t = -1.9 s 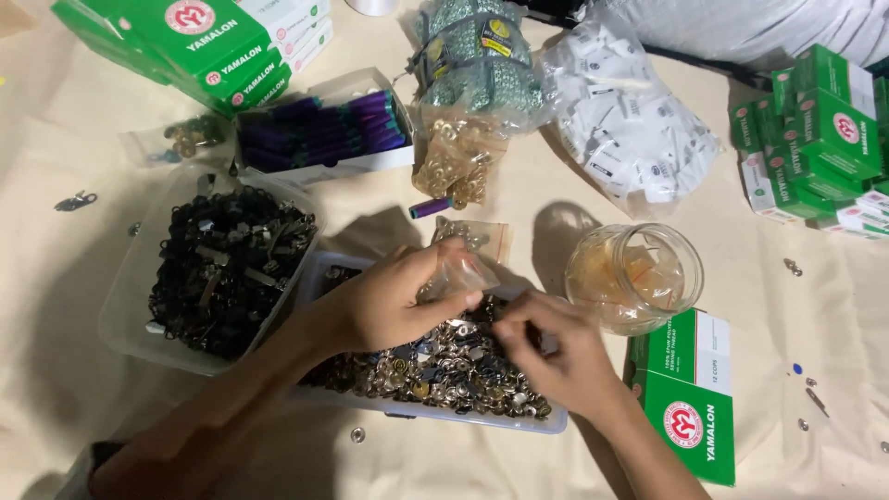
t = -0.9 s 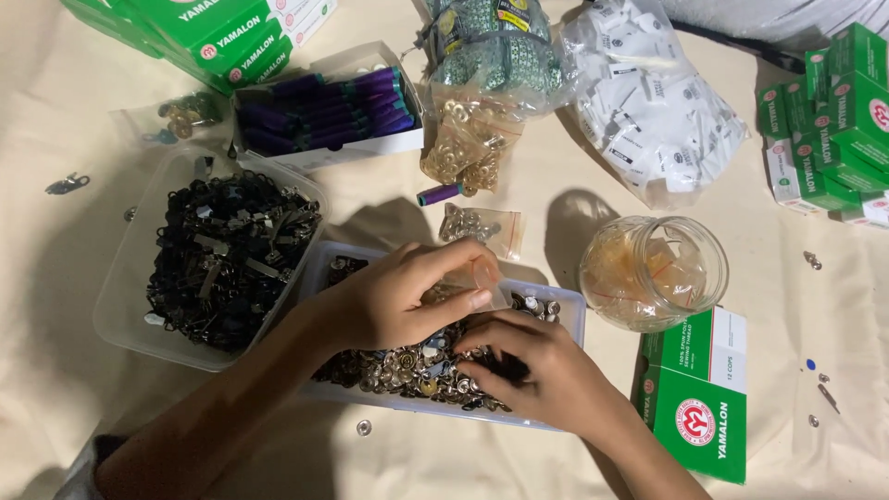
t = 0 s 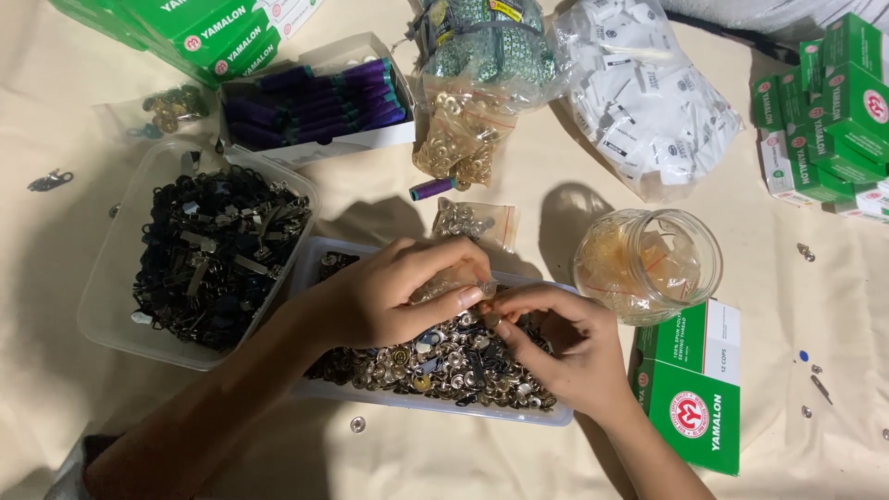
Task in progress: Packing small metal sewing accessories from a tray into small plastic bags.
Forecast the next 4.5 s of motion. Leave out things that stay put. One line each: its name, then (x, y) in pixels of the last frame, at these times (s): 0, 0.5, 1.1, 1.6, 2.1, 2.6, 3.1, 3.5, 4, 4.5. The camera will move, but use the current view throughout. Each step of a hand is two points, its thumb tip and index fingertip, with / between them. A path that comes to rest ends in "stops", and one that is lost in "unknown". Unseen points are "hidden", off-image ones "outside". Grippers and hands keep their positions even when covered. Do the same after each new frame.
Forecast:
small clear zip bag: (456, 285) (456, 303) (458, 269) (449, 264) (453, 270) (468, 299) (452, 246) stops
small metal snap fastener: (488, 308) (499, 288) hidden hidden hidden hidden hidden hidden hidden hidden
small metal snap fastener: hidden hidden hidden hidden (487, 330) (527, 310) hidden hidden hidden hidden
left hand: (477, 295)/(484, 289) (478, 338)/(486, 307) (461, 264)/(483, 258) (441, 252)/(483, 240) (446, 257)/(488, 254) (477, 323)/(501, 290) (453, 240)/(490, 238) (456, 247)/(489, 229) stops
right hand: (497, 327)/(495, 310) (507, 320)/(510, 290) (485, 341)/(470, 336) (492, 365)/(477, 348) (493, 345)/(502, 345) (535, 313)/(542, 313) (509, 320)/(508, 299) (417, 406)/(398, 376) (370, 390)/(374, 364) (420, 352)/(410, 337)

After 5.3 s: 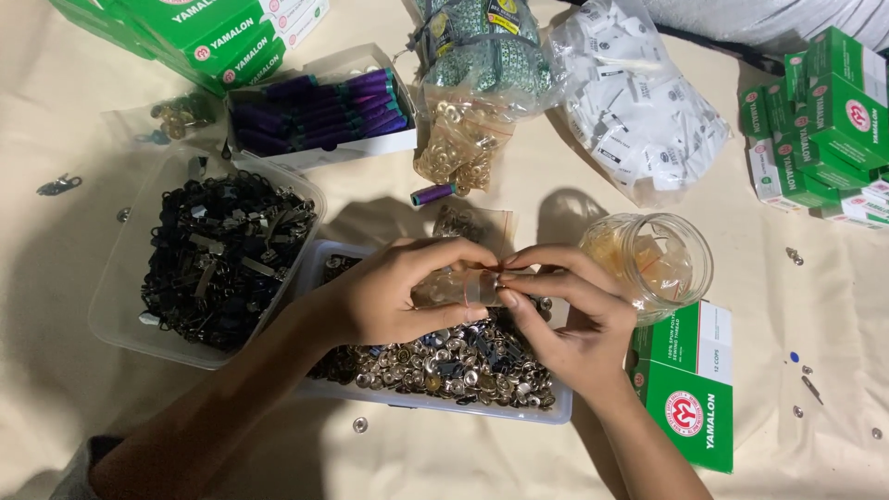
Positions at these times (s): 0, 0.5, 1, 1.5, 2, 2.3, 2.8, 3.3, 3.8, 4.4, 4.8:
small clear zip bag: (457, 286) (447, 237) (456, 245) (459, 246) (460, 247) (463, 252) (468, 274) (468, 281) (463, 300) (464, 296) (462, 263)
small metal snap fastener: hidden hidden hidden hidden hidden hidden hidden (496, 334) (514, 305) (503, 295) hidden
left hand: (482, 318)/(505, 267) (434, 232)/(474, 209) (449, 245)/(482, 232) (451, 249)/(482, 235) (457, 255)/(484, 238) (459, 268)/(487, 241) (455, 271)/(499, 268) (457, 271)/(502, 266) (473, 305)/(497, 303) (468, 299)/(496, 297) (446, 250)/(486, 247)
right hand: (498, 290)/(502, 284) (479, 329)/(469, 333) (462, 344)/(452, 326) (464, 352)/(458, 331) (474, 357)/(460, 342) (472, 352)/(466, 349) (469, 350)/(473, 349) (500, 348)/(516, 345) (510, 319)/(533, 321) (507, 309)/(511, 303) (463, 349)/(452, 340)

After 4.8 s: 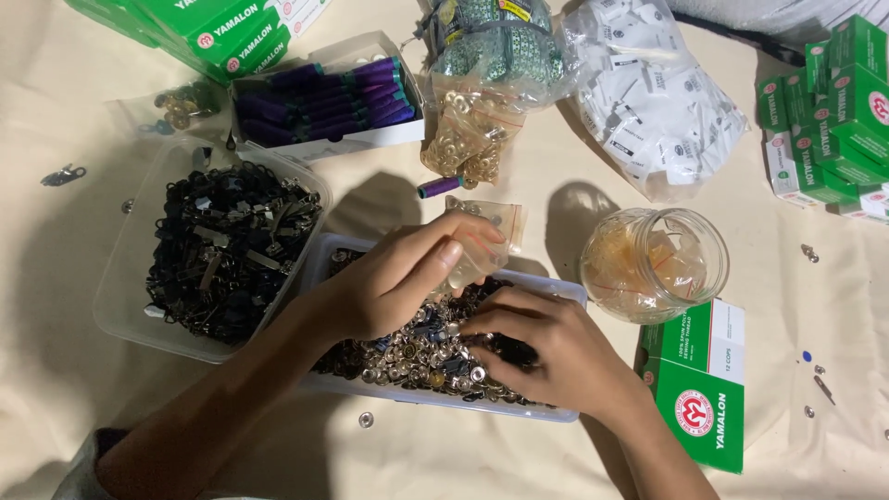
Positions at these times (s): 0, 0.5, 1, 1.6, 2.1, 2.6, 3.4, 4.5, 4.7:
small clear zip bag: (472, 258) (477, 274) (469, 291) (464, 262) (465, 262) (470, 254) (470, 262) (464, 286) (463, 271)
left hand: (456, 244)/(496, 241) (483, 281)/(508, 263) (488, 300)/(520, 274) (486, 289)/(503, 252) (471, 256)/(498, 257) (470, 260)/(496, 255) (469, 252)/(492, 257) (486, 312)/(494, 269) (485, 289)/(491, 273)
right hand: (471, 346)/(460, 336) (486, 319)/(486, 322) (513, 300)/(512, 300) (460, 340)/(453, 328) (434, 383)/(420, 353) (428, 399)/(413, 365) (475, 342)/(453, 314) (495, 332)/(482, 320) (488, 336)/(478, 312)

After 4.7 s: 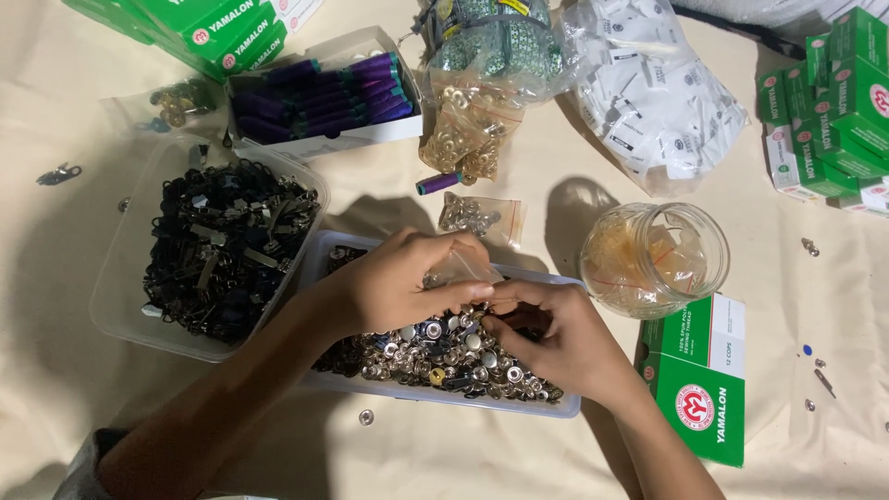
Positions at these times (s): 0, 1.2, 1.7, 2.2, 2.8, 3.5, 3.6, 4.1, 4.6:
small clear zip bag: (461, 268) (460, 275) (471, 279) (470, 268) (467, 269) (465, 246) (463, 243) (459, 246) (468, 256)
left hand: (484, 286)/(490, 270) (483, 304)/(493, 268) (478, 286)/(490, 289) (471, 269)/(493, 275) (483, 288)/(505, 270) (463, 243)/(485, 227) (469, 253)/(487, 224) (476, 268)/(490, 226) (466, 257)/(500, 245)
right hand: (488, 332)/(477, 309) (489, 372)/(486, 349) (498, 331)/(505, 333) (524, 292)/(522, 281) (496, 327)/(496, 316) (474, 328)/(459, 288) (458, 343)/(433, 300) (482, 331)/(488, 328) (506, 307)/(495, 289)

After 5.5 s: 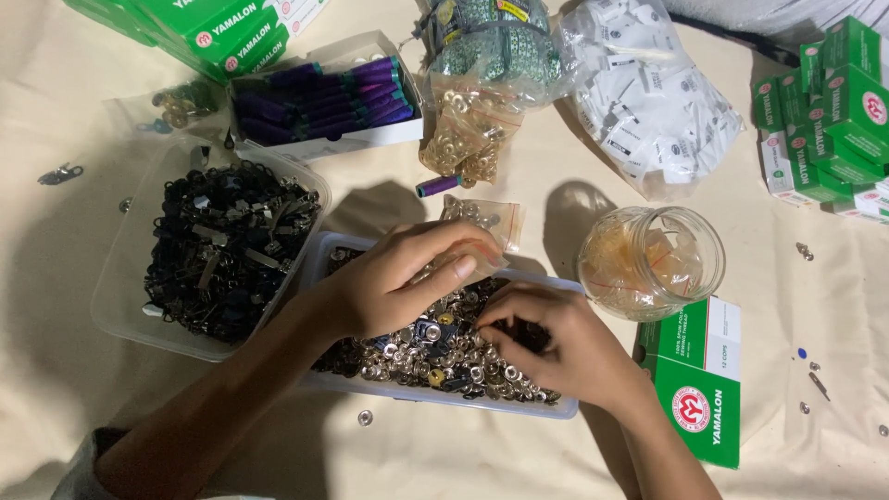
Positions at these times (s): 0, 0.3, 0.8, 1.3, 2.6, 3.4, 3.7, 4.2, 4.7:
small clear zip bag: (468, 261) (468, 269) (470, 290) (467, 262) (462, 268) (462, 267) (461, 266) (460, 276) (466, 293)
small metal snap fastener: hidden (489, 311) (517, 292) hidden hidden hidden hidden hidden hidden
left hand: (473, 256)/(503, 257) (475, 267)/(502, 273) (485, 299)/(505, 287) (462, 237)/(498, 235) (481, 297)/(489, 262) (481, 296)/(494, 257) (479, 295)/(492, 255) (484, 297)/(499, 260) (487, 319)/(498, 279)
right hand: (489, 337)/(480, 326) (500, 328)/(506, 313) (524, 297)/(526, 287) (506, 296)/(501, 284) (478, 328)/(470, 317) (470, 320)/(469, 317) (471, 315)/(477, 314) (522, 294)/(517, 290) (517, 291)/(514, 289)

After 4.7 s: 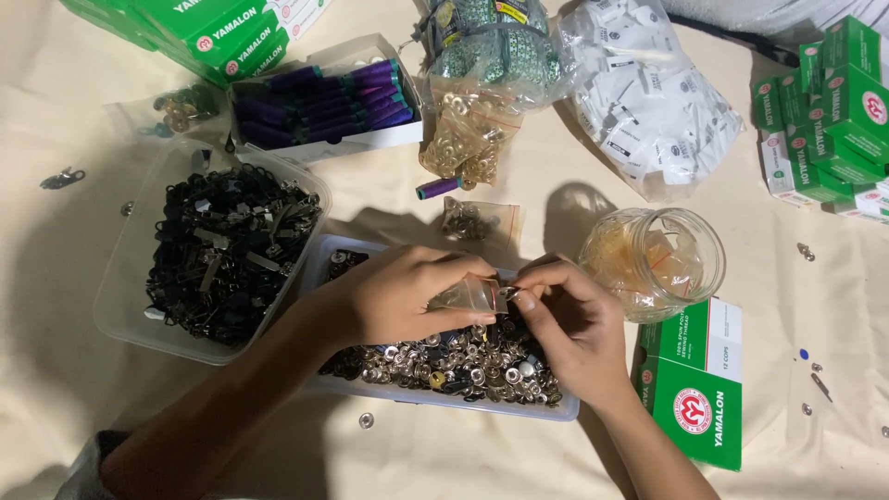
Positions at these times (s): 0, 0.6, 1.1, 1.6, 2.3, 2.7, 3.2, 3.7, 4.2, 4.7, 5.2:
small clear zip bag: (467, 294) (460, 263) (450, 244) (456, 266) (463, 271) (459, 273) (453, 273) (451, 271) (455, 275) stops
left hand: (488, 321)/(499, 281) (491, 287)/(505, 245) (474, 251)/(491, 251) (470, 278)/(484, 271) (478, 287)/(492, 272) (481, 289)/(496, 263) (485, 302)/(498, 259) (484, 301)/(498, 263) (484, 310)/(499, 268) (486, 312)/(494, 260) (492, 304)/(498, 259)
right hand: (518, 293)/(515, 291) (521, 288)/(512, 279) (477, 320)/(475, 313) (475, 319)/(473, 316) (478, 306)/(476, 299) (502, 295)/(502, 285) (502, 296)/(498, 288) (499, 295)/(501, 284) (494, 299)/(499, 301) (496, 300)/(498, 294) (505, 299)/(500, 294)

